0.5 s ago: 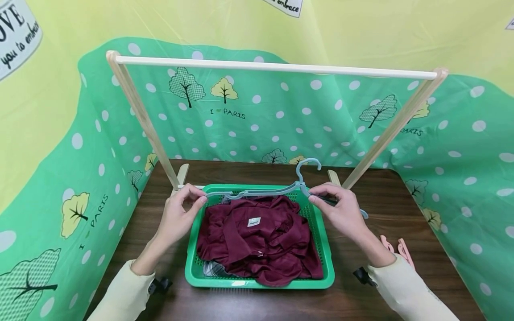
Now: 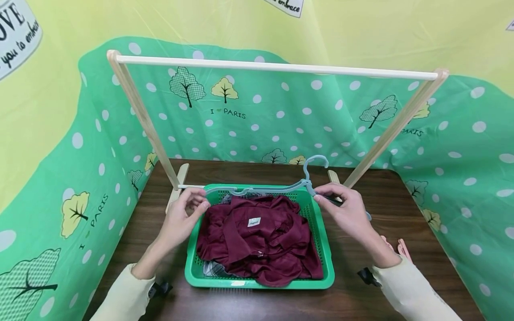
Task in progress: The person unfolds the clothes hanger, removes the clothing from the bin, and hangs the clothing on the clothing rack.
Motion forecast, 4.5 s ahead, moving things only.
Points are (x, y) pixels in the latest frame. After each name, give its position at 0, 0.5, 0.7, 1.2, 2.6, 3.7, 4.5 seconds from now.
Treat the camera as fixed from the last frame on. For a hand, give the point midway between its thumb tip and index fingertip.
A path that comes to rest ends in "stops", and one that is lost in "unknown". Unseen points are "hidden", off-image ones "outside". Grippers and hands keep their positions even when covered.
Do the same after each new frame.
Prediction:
light blue folding hanger: (306, 183) (312, 182) (312, 183) (315, 186) (299, 198) (262, 196) (259, 197)
left hand: (215, 201) (237, 228) (241, 229) (239, 235) (239, 201) (258, 202) (260, 203)
right hand: (323, 194) (327, 195) (328, 195) (330, 199) (318, 208) (286, 209) (284, 209)

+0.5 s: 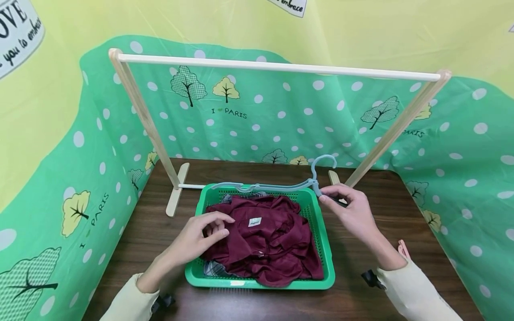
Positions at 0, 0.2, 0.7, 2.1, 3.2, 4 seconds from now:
light blue folding hanger: (313, 183) (313, 183) (316, 187) (300, 199) (263, 196) (261, 197)
left hand: (238, 228) (242, 229) (239, 235) (240, 201) (259, 202) (262, 203)
right hand: (328, 195) (329, 196) (331, 199) (319, 208) (287, 209) (285, 210)

